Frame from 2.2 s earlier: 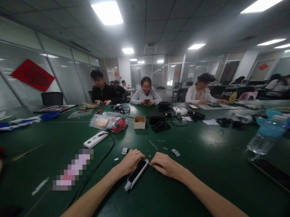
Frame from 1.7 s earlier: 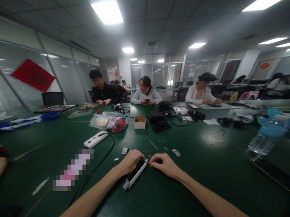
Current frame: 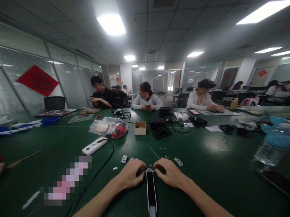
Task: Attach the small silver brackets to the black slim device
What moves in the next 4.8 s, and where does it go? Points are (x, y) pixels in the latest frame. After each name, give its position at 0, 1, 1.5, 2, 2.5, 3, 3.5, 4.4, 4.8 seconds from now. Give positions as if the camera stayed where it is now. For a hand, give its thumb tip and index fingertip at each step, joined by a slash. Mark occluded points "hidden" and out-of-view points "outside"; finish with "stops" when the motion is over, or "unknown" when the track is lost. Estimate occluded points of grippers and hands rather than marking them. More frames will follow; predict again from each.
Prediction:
left hand: (142, 174)/(146, 171) (145, 168)/(146, 166) (145, 170)/(147, 170) (140, 170)/(140, 173) (141, 174)/(141, 175) (140, 173)/(142, 174) (142, 173)/(143, 173) (143, 175)/(145, 171) (143, 173)/(147, 170)
right hand: (157, 169)/(154, 169) (155, 162)/(152, 163) (150, 170)/(146, 169) (156, 173)/(155, 173) (156, 174)/(155, 175) stops

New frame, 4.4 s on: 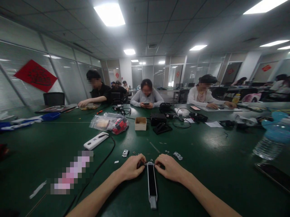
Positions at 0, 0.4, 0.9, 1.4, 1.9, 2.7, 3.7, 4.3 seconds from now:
left hand: (143, 167)/(146, 164) (144, 166)/(147, 163) (141, 160)/(144, 156) (139, 160)/(143, 160) (142, 160)/(144, 162) (143, 166)/(141, 168) stops
right hand: (156, 166)/(156, 167) (156, 167)/(156, 168) (155, 167)/(155, 167) (159, 162)/(150, 159) (159, 159)/(156, 162) (158, 164)/(154, 164) (156, 166)/(153, 165) (155, 167)/(153, 164)

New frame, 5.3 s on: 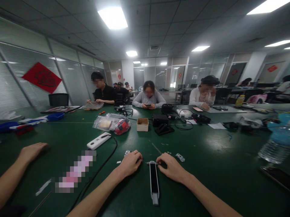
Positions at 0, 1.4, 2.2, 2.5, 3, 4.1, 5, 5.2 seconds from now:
left hand: (140, 160)/(141, 161) (145, 161)/(146, 163) (144, 162)/(146, 163) (143, 162)/(146, 163) (146, 164)/(148, 164) (140, 164)/(141, 164) (139, 157)/(139, 158) (142, 154)/(141, 154)

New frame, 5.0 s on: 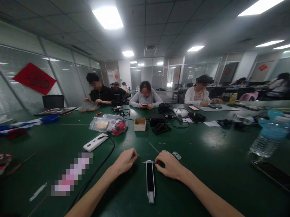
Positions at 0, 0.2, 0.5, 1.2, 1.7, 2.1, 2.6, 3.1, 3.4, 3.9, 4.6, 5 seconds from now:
left hand: (136, 157)/(136, 158) (139, 153)/(138, 154) (149, 165)/(147, 163) (151, 166)/(149, 164) (144, 162)/(144, 162) (143, 164)/(144, 165) (143, 163)/(144, 165) (143, 163)/(144, 165) (143, 163)/(144, 165) (143, 164)/(144, 165) (137, 157)/(139, 155) (138, 158)/(139, 158)
right hand: (157, 164)/(157, 164) (158, 160)/(156, 161) (152, 166)/(152, 164) (150, 168)/(149, 166) (158, 163)/(158, 162) (156, 165)/(155, 163) (156, 164)/(154, 163) (155, 165)/(154, 163) (155, 165)/(154, 163) (154, 166)/(154, 163) (157, 164)/(155, 162) (157, 164)/(155, 163)

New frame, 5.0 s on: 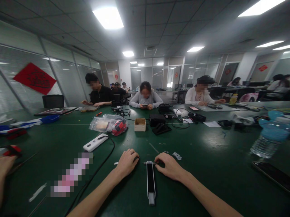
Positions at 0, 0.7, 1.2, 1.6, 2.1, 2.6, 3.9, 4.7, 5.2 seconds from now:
black slim device with white frame: (150, 181) (151, 181) (150, 181) (151, 180) (151, 181) (150, 180) (150, 172) (151, 174) (151, 174)
left hand: (138, 159)/(139, 159) (139, 164)/(140, 164) (142, 165)/(144, 165) (142, 165)/(144, 165) (141, 164)/(144, 164) (142, 163)/(145, 163) (144, 158)/(146, 158) (136, 155)/(137, 148) (127, 157)/(129, 154)
right hand: (157, 165)/(155, 163) (157, 166)/(155, 164) (156, 164)/(156, 164) (156, 164)/(156, 164) (156, 164)/(156, 164) (156, 164)/(156, 164) (155, 158)/(154, 159) (165, 150)/(163, 150) (176, 154)/(175, 154)

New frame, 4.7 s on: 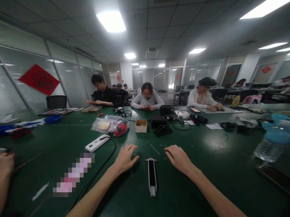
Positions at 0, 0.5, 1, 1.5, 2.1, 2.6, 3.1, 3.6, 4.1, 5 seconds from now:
black slim device with white frame: (152, 175) (152, 175) (152, 175) (152, 175) (152, 175) (152, 175) (152, 175) (153, 178) (151, 178) (155, 185)
small silver bracket: (127, 156) (127, 156) (135, 162) (140, 160) (141, 161) (141, 162) (142, 162) (144, 161) (144, 164) (145, 171)
small silver bracket: (178, 158) (177, 157) (177, 159) (168, 161) (161, 163) (160, 164) (160, 164) (160, 165) (159, 165) (161, 170)
left hand: (137, 157)/(138, 150) (129, 158)/(130, 155) (139, 167)/(138, 162) (144, 164)/(144, 162) (145, 162)/(144, 162) (145, 163)/(145, 163) (146, 162)/(144, 162) (144, 161)/(146, 163) (145, 163)/(144, 165) (145, 168)/(147, 168)
right hand: (167, 153)/(164, 152) (177, 156)/(177, 156) (177, 163)/(173, 158) (169, 167)/(167, 167) (158, 160)/(158, 165) (159, 161)/(157, 164) (159, 163)/(158, 163) (159, 163)/(157, 163) (158, 164)/(157, 164) (160, 167)/(159, 168)

